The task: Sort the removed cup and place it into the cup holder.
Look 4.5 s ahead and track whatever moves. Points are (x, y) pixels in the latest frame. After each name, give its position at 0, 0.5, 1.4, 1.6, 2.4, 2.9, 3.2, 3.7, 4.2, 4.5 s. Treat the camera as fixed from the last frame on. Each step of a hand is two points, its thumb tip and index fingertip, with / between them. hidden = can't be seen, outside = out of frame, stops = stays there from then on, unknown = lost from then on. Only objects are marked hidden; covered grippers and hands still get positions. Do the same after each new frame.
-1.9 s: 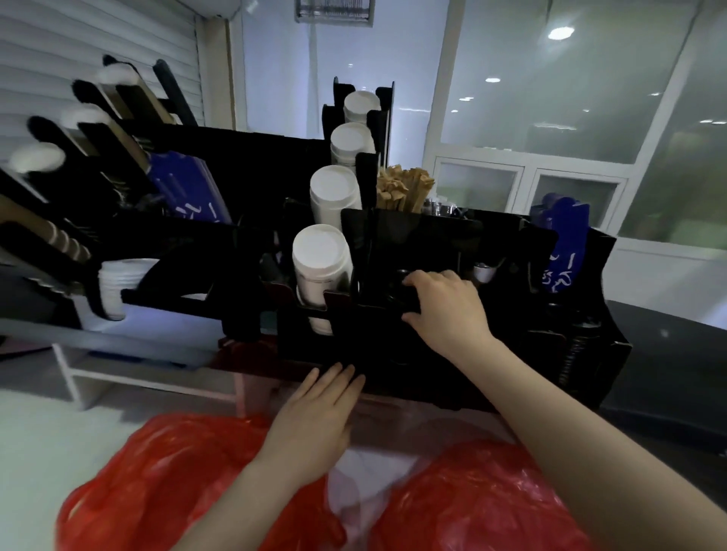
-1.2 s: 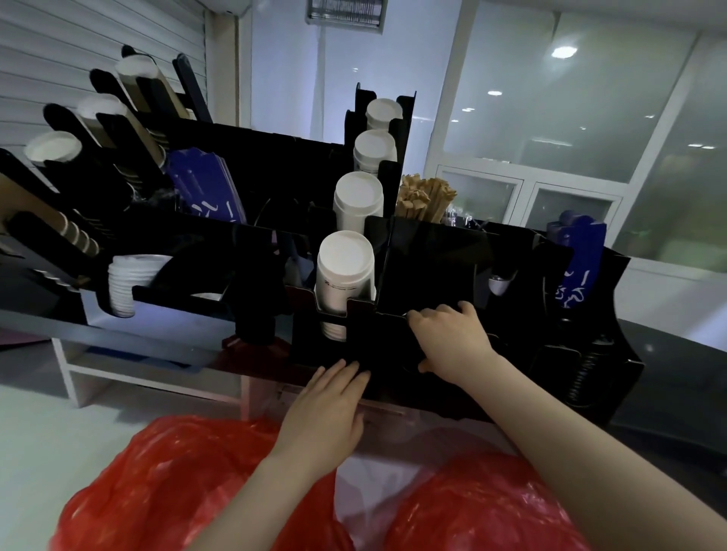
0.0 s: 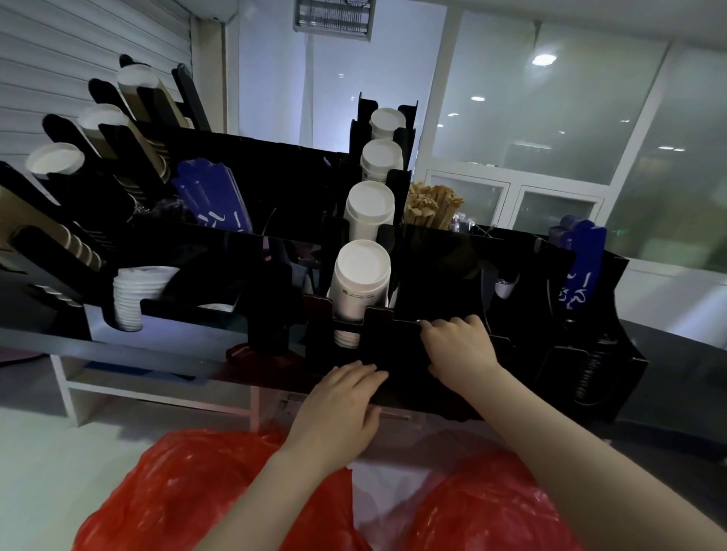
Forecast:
thick stack of black lids: hidden hidden (607, 342) (607, 342) (599, 336) (614, 297) (543, 312) (248, 309) (270, 290) (267, 317)
left hand: (382, 397)/(392, 356) (382, 400)/(392, 362) (427, 390)/(439, 350) (477, 385)/(488, 342) (506, 360)/(503, 297) (514, 365)/(508, 297) (464, 386)/(463, 320) (201, 354)/(206, 293) (222, 349)/(221, 286) (218, 343)/(218, 283)
right hand: (432, 355)/(424, 325) (429, 357)/(431, 331) (476, 361)/(472, 333) (555, 365)/(550, 335) (601, 356)/(598, 322) (621, 332)/(639, 296) (557, 350)/(574, 312) (265, 349)/(272, 307) (265, 320)/(274, 281) (272, 338)/(272, 313)

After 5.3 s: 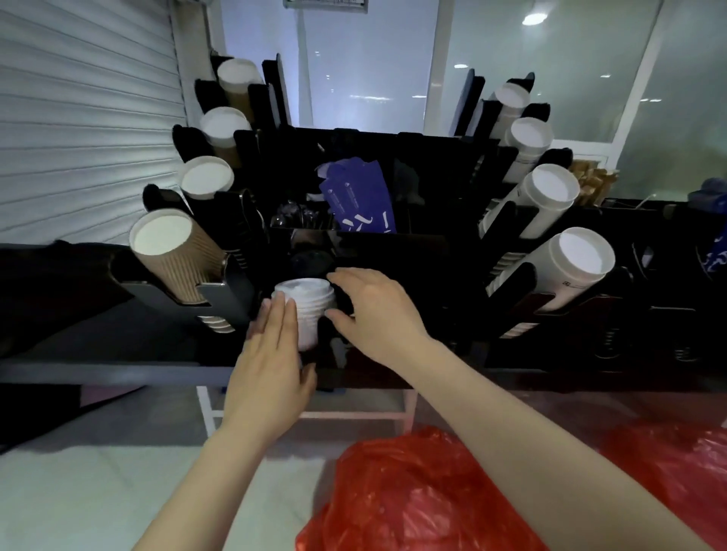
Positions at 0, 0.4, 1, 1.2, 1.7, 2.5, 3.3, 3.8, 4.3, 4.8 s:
short stack of white lids: (304, 295) (293, 295) (370, 284) (363, 296) (362, 309) (375, 307) stops
thin stack of black lids: hidden hidden hidden hidden hidden hidden hidden outside outside (724, 293)
left hand: (310, 360)/(287, 294) (299, 362)/(274, 298) (294, 360)/(292, 296) (295, 357)/(297, 298) (294, 360)/(299, 305) (363, 364)/(355, 295) (693, 379)/(674, 328) (608, 346)/(594, 312) (612, 348)/(601, 312) (615, 346)/(607, 309)
right hand: (328, 310)/(328, 268) (304, 314)/(291, 278) (378, 303)/(366, 264) (377, 304)/(352, 280) (389, 302)/(361, 315) (411, 340)/(398, 295) outside outside outside (699, 314)/(688, 282)

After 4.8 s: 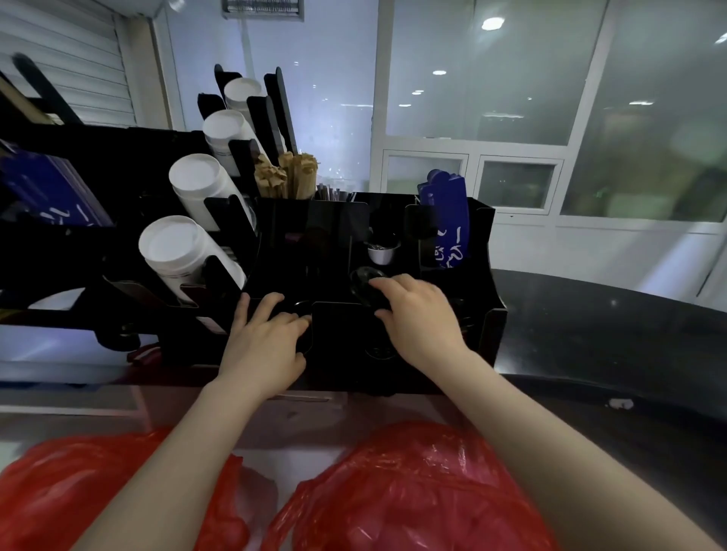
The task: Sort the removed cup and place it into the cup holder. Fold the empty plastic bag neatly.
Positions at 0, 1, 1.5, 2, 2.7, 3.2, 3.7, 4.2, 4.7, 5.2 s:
thin stack of black lids: (369, 286) (382, 317) (382, 317) (382, 317) hidden hidden hidden hidden hidden hidden
red plastic bag: (91, 494) (91, 494) (91, 494) (91, 494) (91, 494) (91, 494) outside outside outside outside
left hand: (303, 344)/(313, 306) (304, 344)/(310, 305) (308, 346)/(309, 300) (294, 338)/(297, 284) (123, 403)/(145, 352) outside outside outside outside outside
right hand: (380, 311)/(373, 276) (381, 360)/(378, 289) (454, 349)/(450, 308) (412, 342)/(420, 280) (269, 356)/(286, 288) (144, 501)/(156, 463) outside outside outside outside

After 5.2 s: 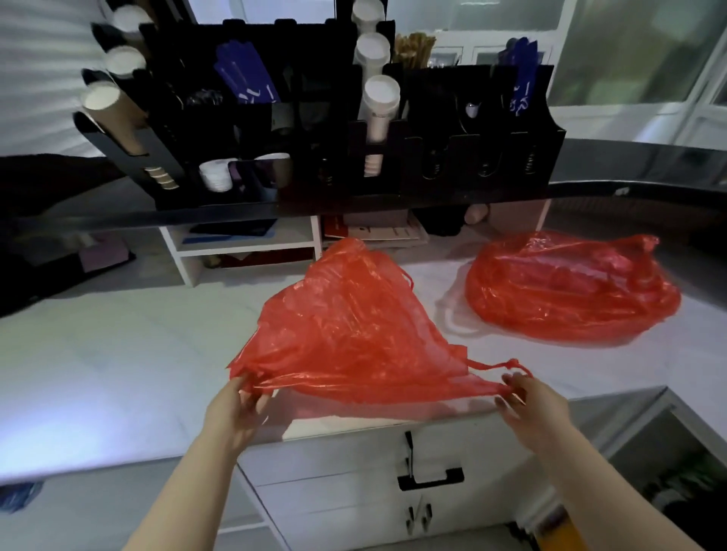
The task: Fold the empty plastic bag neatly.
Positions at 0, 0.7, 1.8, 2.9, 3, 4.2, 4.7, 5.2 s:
red plastic bag: (352, 335) (377, 333) (388, 340) (401, 334) (398, 339) (349, 361) (344, 349) (366, 362)
left hand: (255, 371)/(257, 371) (271, 377)/(275, 375) (370, 355)/(354, 321) (400, 312)/(384, 288) (391, 309)/(374, 290) (283, 288)/(283, 288) (280, 291)/(279, 287) (316, 320)/(315, 310)
right hand: (507, 376)/(505, 373) (510, 363)/(501, 363) (395, 355)/(400, 329) (425, 297)/(437, 283) (433, 296)/(446, 289) (487, 333)/(477, 325) (483, 281)/(476, 285) (465, 299)/(462, 302)

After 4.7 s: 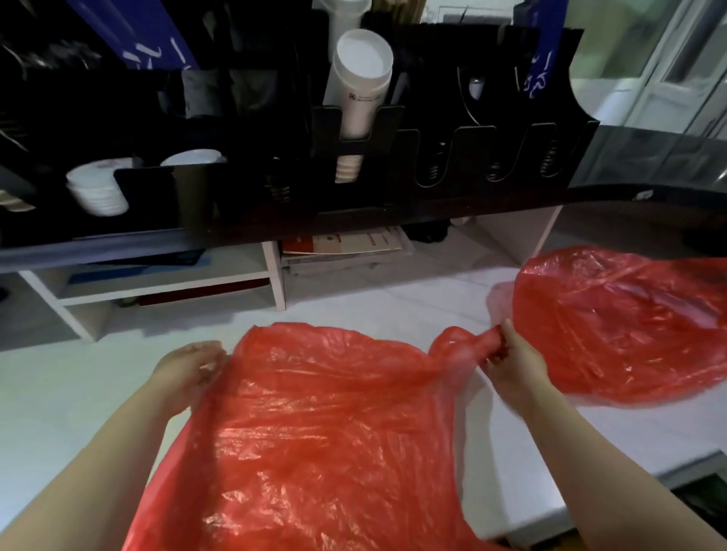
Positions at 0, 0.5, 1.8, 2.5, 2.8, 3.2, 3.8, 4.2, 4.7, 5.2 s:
red plastic bag: (324, 454) (355, 459) (326, 410) (325, 399) (309, 391) (299, 387) (312, 410) (319, 408) (325, 403) (329, 413)
left hand: (223, 350)/(222, 344) (279, 381)/(276, 367) (206, 301)/(208, 309) (237, 291)/(240, 298) (231, 276)/(239, 281) (185, 281)/(197, 285) (166, 340)/(178, 354) (194, 358)/(190, 353) (237, 357)/(225, 339) (240, 355)/(221, 330)
right hand: (498, 323)/(490, 328) (476, 346)/(469, 344) (499, 334)/(494, 330) (360, 291)/(358, 299) (277, 298)/(283, 281) (308, 313)/(315, 316) (402, 330)/(400, 336) (411, 335)/(412, 336) (422, 355)/(422, 332) (447, 319)/(431, 315)

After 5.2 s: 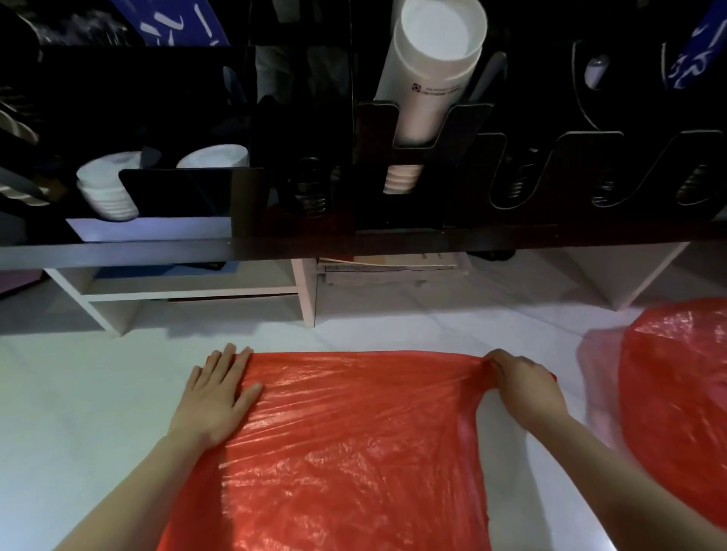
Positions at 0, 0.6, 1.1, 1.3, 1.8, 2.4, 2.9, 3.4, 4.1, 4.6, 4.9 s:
red plastic bag: (346, 466) (359, 467) (358, 464) (355, 473) (355, 472) (361, 471) (346, 504) (356, 537) outside (366, 521) (356, 536)
left hand: (257, 379)/(242, 344) (302, 385)/(280, 343) (283, 383)/(253, 345) (272, 388)/(239, 344) (205, 470)/(186, 425) outside/(183, 486) outside/(167, 528) outside outside outside outside
right hand: (504, 370)/(484, 359) (395, 384)/(400, 336) (416, 366)/(425, 326) (328, 401)/(334, 349) (295, 406)/(310, 349) (220, 449)/(233, 389) (284, 533)/(281, 495) outside outside outside outside

